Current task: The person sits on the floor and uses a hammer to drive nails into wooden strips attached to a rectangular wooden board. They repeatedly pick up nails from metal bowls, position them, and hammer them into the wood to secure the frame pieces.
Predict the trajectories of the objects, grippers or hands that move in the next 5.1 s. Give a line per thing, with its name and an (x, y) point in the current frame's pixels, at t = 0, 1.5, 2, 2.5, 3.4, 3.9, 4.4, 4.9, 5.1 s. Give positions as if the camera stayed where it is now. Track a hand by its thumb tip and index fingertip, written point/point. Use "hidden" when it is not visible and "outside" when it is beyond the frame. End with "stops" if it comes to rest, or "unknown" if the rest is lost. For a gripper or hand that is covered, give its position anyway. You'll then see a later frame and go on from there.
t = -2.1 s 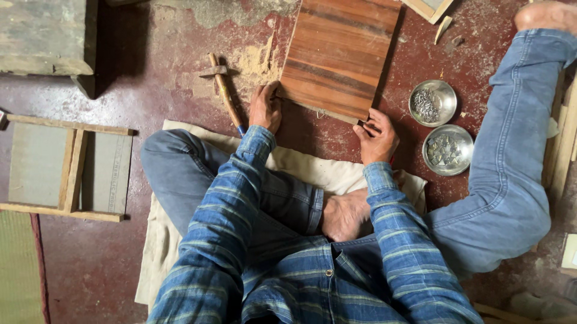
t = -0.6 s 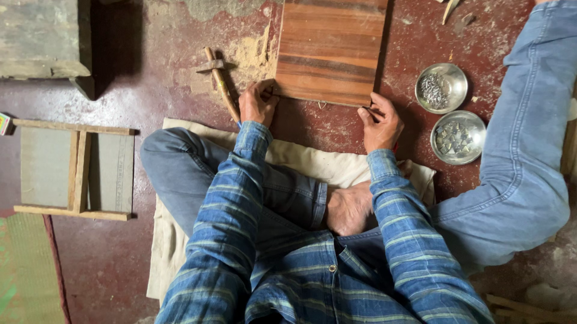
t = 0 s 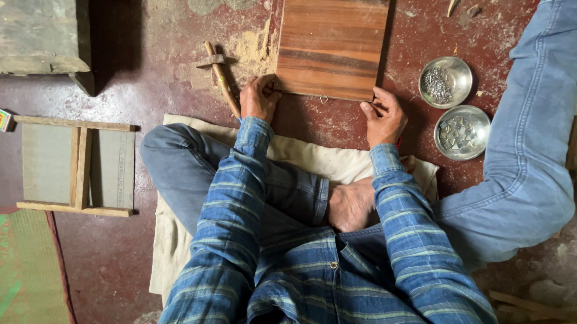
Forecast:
brown wood-grain board with frame: (332, 45) (329, 49) (328, 51) (329, 52) (329, 54) (329, 55) (330, 58) (330, 55) (331, 53)
left hand: (278, 95)/(272, 77) (278, 94)/(272, 77) (278, 95)/(272, 79) (277, 96)/(272, 79) (276, 95)/(271, 79) (277, 95)/(272, 79) (275, 94)/(272, 77) (273, 93)/(267, 71) (295, 96)/(293, 82)

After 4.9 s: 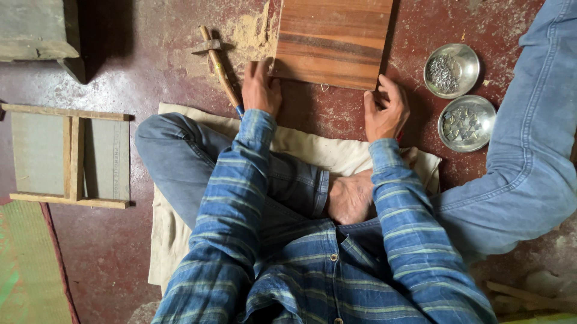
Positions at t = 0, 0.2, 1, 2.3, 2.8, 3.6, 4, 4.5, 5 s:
brown wood-grain board with frame: (333, 40) (335, 36) (334, 23) stops
hammer with wooden handle: (221, 70) (221, 70) (223, 67) (222, 67) (276, 89) (281, 82) (277, 92) (278, 88) (284, 94)
left hand: (273, 80)/(266, 57) (295, 83)/(293, 69) (248, 85)/(239, 70) (236, 79)/(236, 83) (288, 119)/(275, 108) (286, 120)/(268, 99) (285, 119)/(265, 98) (289, 115)/(268, 94) (289, 121)/(270, 100)
right hand: (368, 94)/(379, 78) (369, 90)/(371, 83) (449, 76)/(448, 74) (285, 72)/(290, 71) (292, 77)/(294, 70) (294, 77)/(298, 76) (295, 81)/(297, 73) (303, 69)/(309, 64) (304, 77)/(310, 70)

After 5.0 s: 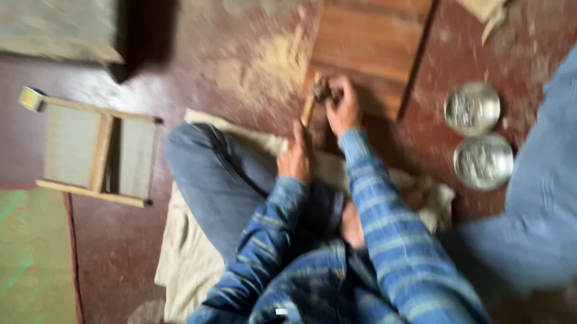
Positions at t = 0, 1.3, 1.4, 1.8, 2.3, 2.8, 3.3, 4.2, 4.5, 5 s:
hammer with wooden handle: (307, 112) (273, 86) (273, 85) (272, 85) (275, 85) (274, 84) (295, 91) (369, 126) (367, 126) (367, 121)
left hand: (308, 138)/(292, 116) (282, 97)/(274, 94) (283, 97)/(276, 93) (282, 95)/(275, 94) (285, 96)/(281, 100) (283, 97)/(277, 97) (302, 108)/(295, 98) (359, 152)/(356, 127) stops
right hand: (326, 96)/(333, 90) (457, 114)/(464, 111) (460, 113)/(471, 112) (472, 113)/(476, 109) (406, 116)/(413, 106) (376, 110)/(382, 110) (376, 112)/(383, 113) (380, 119)/(387, 117) stops

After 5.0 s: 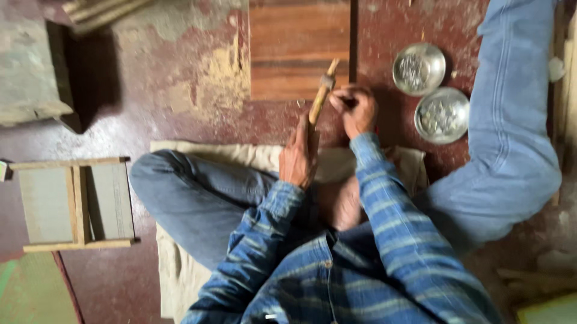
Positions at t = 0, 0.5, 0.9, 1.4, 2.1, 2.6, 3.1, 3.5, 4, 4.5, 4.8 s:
hammer with wooden handle: (316, 108) (323, 107) (323, 92) (321, 108) (323, 115) (300, 111) (251, 115) (240, 114) (234, 115) stops
left hand: (315, 138)/(303, 115) (320, 140)/(312, 113) (319, 145)/(320, 122) (319, 141)/(311, 114) (318, 146)/(316, 117) (304, 143)/(295, 123) (262, 134)/(243, 117) (252, 131)/(234, 117) (247, 130)/(229, 117) stops
right hand: (334, 101)/(339, 95) (345, 91)/(351, 85) (345, 98)/(350, 92) (346, 93)/(350, 88) (344, 95)/(349, 88) (361, 96)/(364, 91) (412, 75)/(415, 74) (421, 67)/(424, 66) (298, 88)/(302, 87) (313, 97)/(316, 96) (314, 94)/(315, 88)

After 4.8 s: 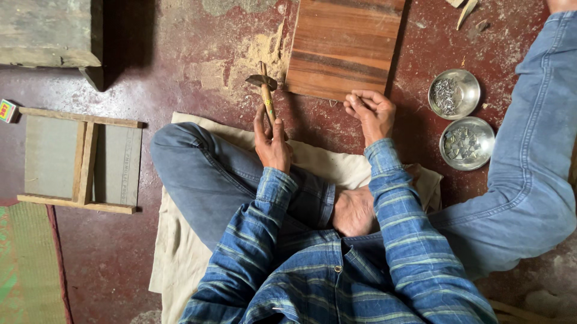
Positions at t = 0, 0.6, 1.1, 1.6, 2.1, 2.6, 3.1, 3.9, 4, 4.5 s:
brown wood-grain board with frame: (345, 47) (345, 47) (345, 47) (345, 47) (345, 47) (345, 47) (345, 47) (345, 47) (345, 47) (370, 35)
hammer with wooden handle: (269, 106) (271, 106) (317, 104) (325, 103) (322, 96) (331, 106) (331, 108) (257, 97) stops
left hand: (279, 120)/(262, 106) (280, 121)/(263, 106) (317, 131)/(305, 106) (322, 135)/(314, 107) (316, 131)/(306, 104) (323, 138)/(319, 109) (321, 141)/(321, 119) (282, 111)/(263, 95) (297, 102)/(278, 85) (302, 48)/(297, 54)
right hand: (353, 99)/(354, 92) (328, 97)/(332, 95) (330, 98)/(335, 96) (334, 99)/(336, 97) (341, 100)/(343, 92) (349, 99)/(360, 96) (353, 101)/(362, 94) (381, 119)/(396, 103) (376, 120)/(394, 103) (428, 79)/(447, 65)

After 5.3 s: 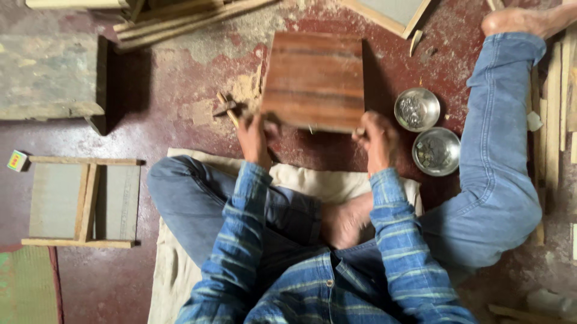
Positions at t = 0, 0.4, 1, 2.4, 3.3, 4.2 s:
brown wood-grain board with frame: (315, 81) (318, 77) (356, 88) outside stops
wooden frame with grey panel: hidden outside outside outside (312, 80) (314, 73)
short wooden strip: hidden hidden hidden hidden (308, 127) (310, 114)
left hand: (260, 114)/(262, 113) (271, 122)/(274, 119) (325, 171)/(323, 155) outside (264, 121)/(260, 117) (273, 112)/(275, 101)
right hand: (370, 118)/(370, 114) (359, 136)/(360, 128) (391, 116)/(405, 103) (341, 126)/(341, 118) (358, 111)/(356, 108) (341, 122)/(341, 114)

